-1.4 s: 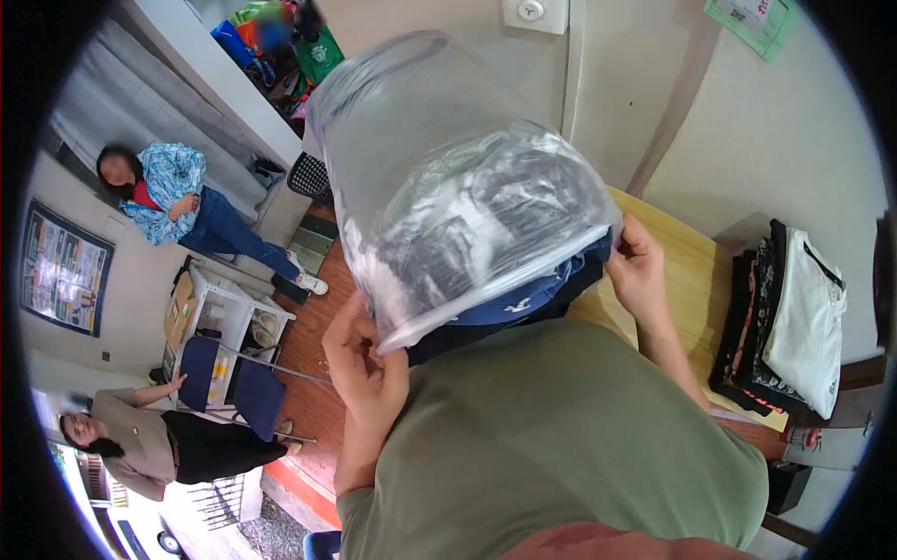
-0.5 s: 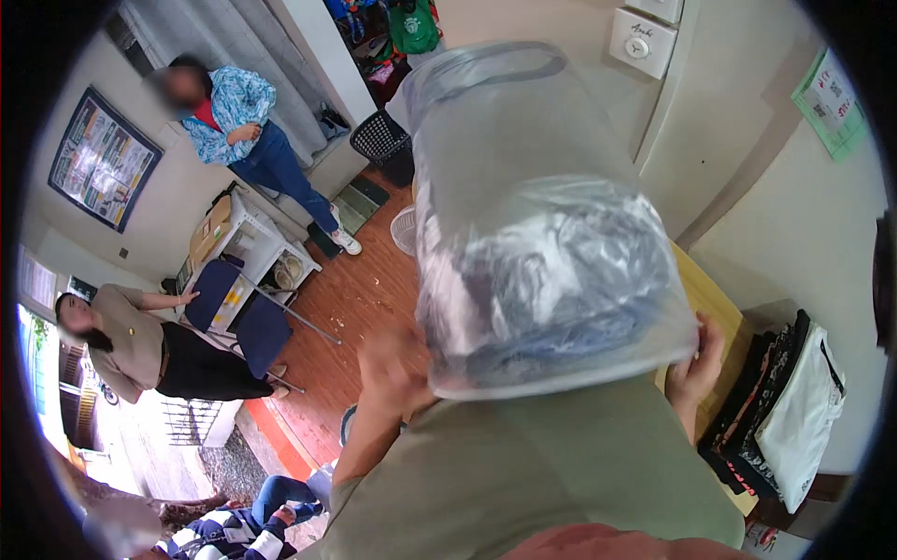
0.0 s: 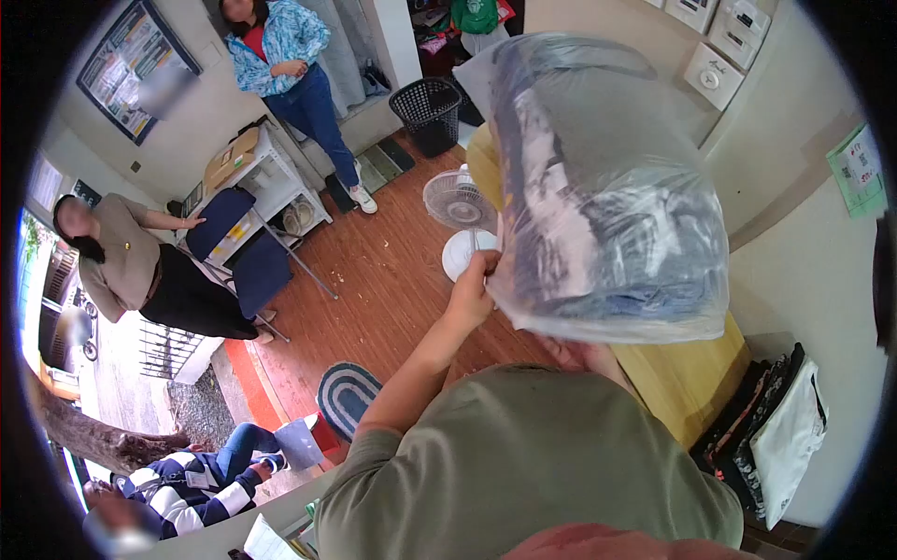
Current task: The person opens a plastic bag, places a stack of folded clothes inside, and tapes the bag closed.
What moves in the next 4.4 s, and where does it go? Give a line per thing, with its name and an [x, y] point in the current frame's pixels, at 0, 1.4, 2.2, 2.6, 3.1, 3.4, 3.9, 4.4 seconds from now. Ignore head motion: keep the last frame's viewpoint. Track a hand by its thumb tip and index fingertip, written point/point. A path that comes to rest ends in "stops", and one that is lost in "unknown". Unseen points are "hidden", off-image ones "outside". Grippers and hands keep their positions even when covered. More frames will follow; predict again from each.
clear plastic bag: [603, 196] [613, 180] [643, 183] [681, 220] [648, 198] [628, 196] [597, 172] [642, 195]
stack of folded clothes with a yellow garment: [603, 224] [603, 224] [603, 224] [603, 224] [643, 206] [628, 212] [564, 143] [619, 158]
left hand: [508, 279]/[503, 261] [541, 335]/[534, 358] [663, 263]/[686, 246] [662, 401]/[677, 370] [609, 342]/[612, 301] [609, 363]/[637, 343] [487, 110]/[493, 77] [459, 92]/[491, 92]
right hand: [576, 315]/[559, 307] [711, 273]/[707, 277] [742, 340]/[747, 327] [753, 341]/[766, 345] [644, 261]/[641, 253] [662, 292]/[672, 271] [683, 276]/[711, 268] [682, 239]/[715, 238]

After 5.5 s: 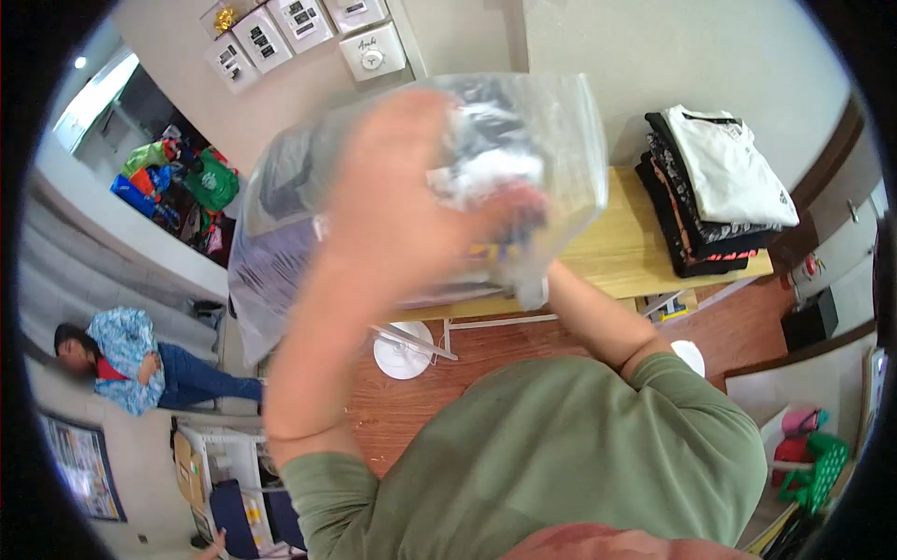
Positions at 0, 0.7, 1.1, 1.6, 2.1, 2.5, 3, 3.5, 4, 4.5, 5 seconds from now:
clear plastic bag: [421, 196] [464, 205] [433, 226] [568, 408] [684, 445] [713, 453] [717, 409] [712, 384] [713, 388] [711, 394] [703, 390]
stack of folded clothes with a yellow garment: [406, 203] [506, 220] [506, 220] [546, 366] [669, 421] [701, 434] [703, 399] [693, 377] [689, 381] [677, 389] [677, 389]
left hand: [513, 191]/[449, 105] [605, 238]/[607, 198] [483, 332]/[443, 324] [355, 537]/[309, 544] unknown
right hand: [473, 206]/[494, 156] [519, 210]/[522, 156] [538, 141]/[525, 142] [747, 144]/[711, 116] unknown

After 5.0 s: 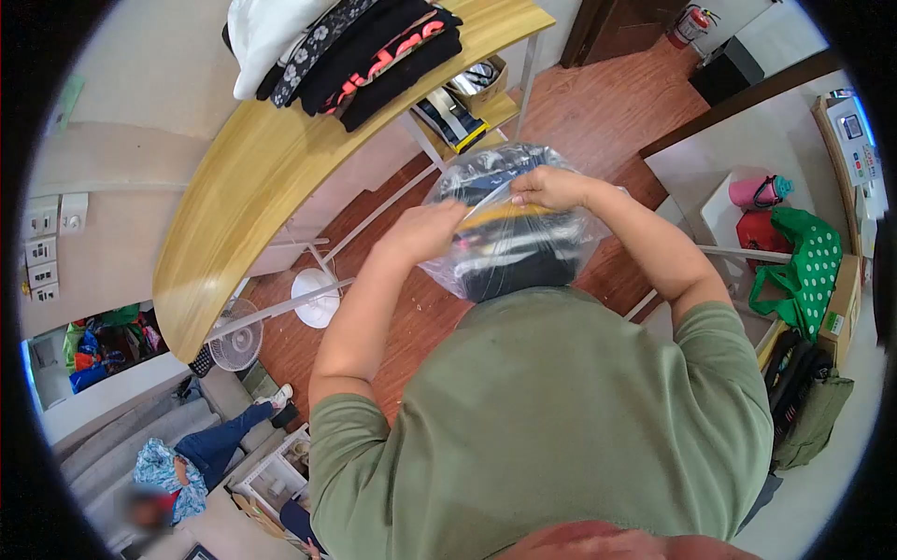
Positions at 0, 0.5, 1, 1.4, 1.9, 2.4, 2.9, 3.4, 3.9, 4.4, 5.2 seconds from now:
clear plastic bag: [512, 224] [516, 217] [509, 217] [515, 216] [518, 217] [511, 218] [508, 218] [512, 217] [495, 212] [485, 221] [496, 218]
left hand: [468, 247]/[462, 207] [536, 217]/[526, 187] [516, 216]/[523, 211] [516, 190]/[519, 168] [550, 201]/[546, 185] [543, 204]/[532, 180] [539, 201]/[534, 203] [537, 198]/[529, 200] [533, 202]/[528, 205] [531, 213]/[525, 215] [529, 212]/[524, 213]
right hand: [517, 202]/[523, 201] [533, 205]/[538, 203] [551, 201]/[548, 191] [548, 191]/[549, 190] [550, 187]/[559, 197] [545, 199]/[551, 199] [544, 209]/[550, 204] [593, 151]/[598, 153] [456, 107]/[471, 120] [464, 120]/[472, 117] [495, 147]/[501, 145]

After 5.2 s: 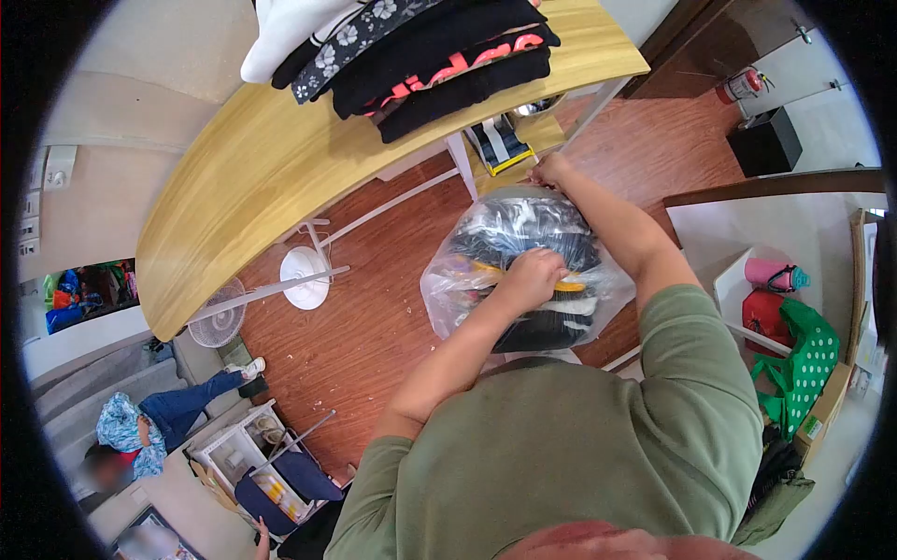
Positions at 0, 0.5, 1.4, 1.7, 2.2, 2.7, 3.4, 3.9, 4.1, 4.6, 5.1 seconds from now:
clear plastic bag: [526, 269] [530, 281] [532, 277] [532, 278] [537, 290] [534, 284] [534, 284] [533, 284] [535, 282] [534, 282] [529, 287]
left hand: [563, 272]/[557, 271] [565, 268]/[559, 263] [566, 266]/[560, 263] [565, 263]/[558, 260] [548, 243]/[547, 230] [509, 295]/[493, 281] [506, 292]/[497, 283] [456, 275]/[451, 263] [487, 284]/[476, 254] [525, 260]/[523, 255] [520, 276]/[514, 272]
right hand: [532, 176]/[538, 175] [599, 273]/[599, 264] [578, 244]/[572, 213] [577, 241]/[580, 185] [545, 291]/[553, 251] [548, 262]/[549, 255] [548, 261]/[550, 255] [548, 264]/[551, 256] [548, 264]/[552, 257] [544, 253]/[548, 251] [538, 259]/[545, 256]

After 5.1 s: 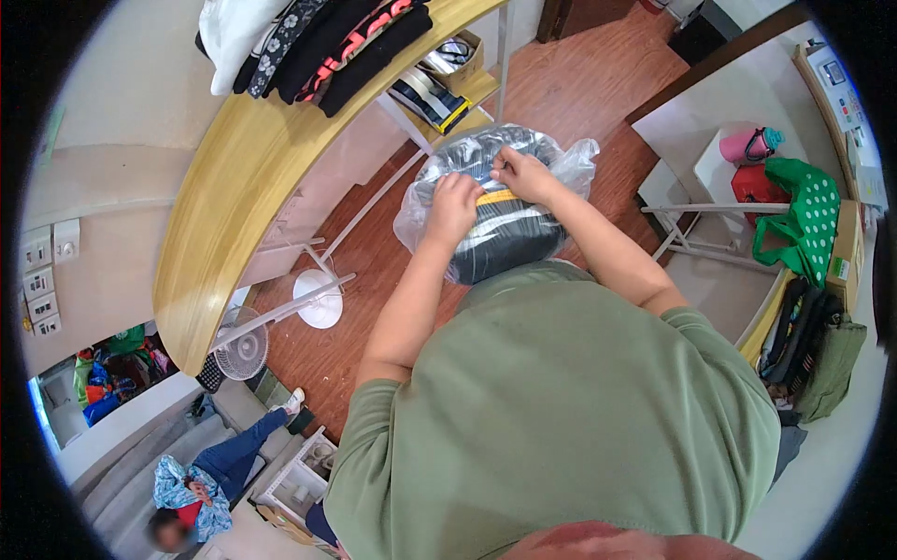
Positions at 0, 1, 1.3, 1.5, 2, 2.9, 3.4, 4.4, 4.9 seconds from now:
clear plastic bag: [493, 202] [492, 206] [490, 202] [482, 198] [478, 198] [485, 217] stops
left hand: [480, 192]/[474, 191] [467, 196]/[458, 200] [466, 198]/[457, 202] [465, 198]/[456, 204] [465, 201]/[458, 206] [467, 204]/[460, 208] [468, 205]/[460, 207] [344, 242]/[341, 241] [460, 220]/[452, 207]
right hand: [493, 175]/[500, 172] [501, 131]/[507, 140] [473, 72]/[477, 73] [454, 80]/[465, 78] [451, 99]/[453, 95] [490, 219]/[496, 207] [491, 182]/[481, 154] [464, 207]/[467, 200] [461, 197]/[467, 197]

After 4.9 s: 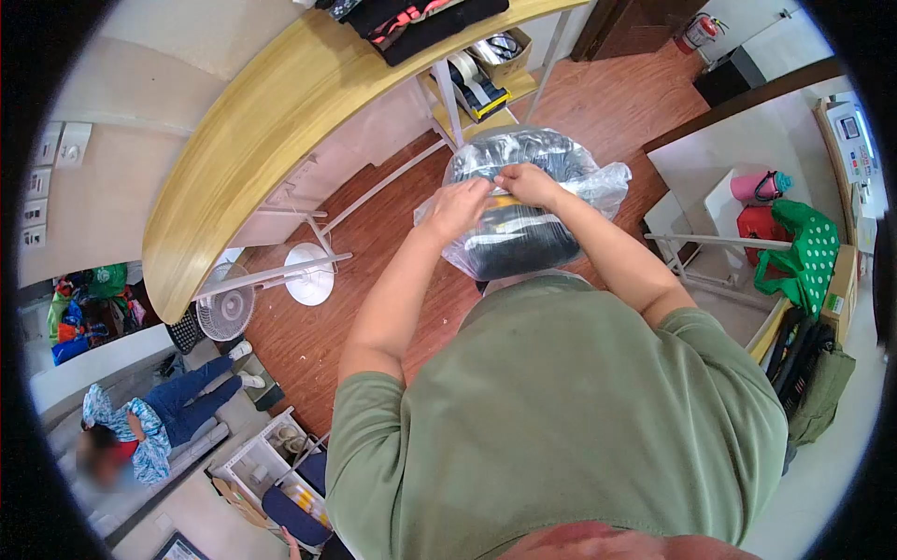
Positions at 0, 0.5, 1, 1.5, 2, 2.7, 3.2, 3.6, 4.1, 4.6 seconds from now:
left hand: [493, 199]/[487, 186] [486, 184]/[474, 186] [483, 195]/[475, 197] [483, 198]/[476, 202] [482, 193]/[475, 199] [480, 195]/[479, 195] [478, 192]/[478, 198] [450, 217]/[443, 206] [475, 216]/[467, 188] [428, 189]/[411, 173]
right hand: [496, 178]/[500, 181] [501, 188]/[508, 183] [501, 81]/[510, 78] [493, 88]/[496, 83] [524, 97]/[526, 98] [495, 210]/[487, 186] [488, 162]/[486, 123] [477, 204]/[475, 185] [476, 189]/[479, 186] [474, 186]/[477, 186]

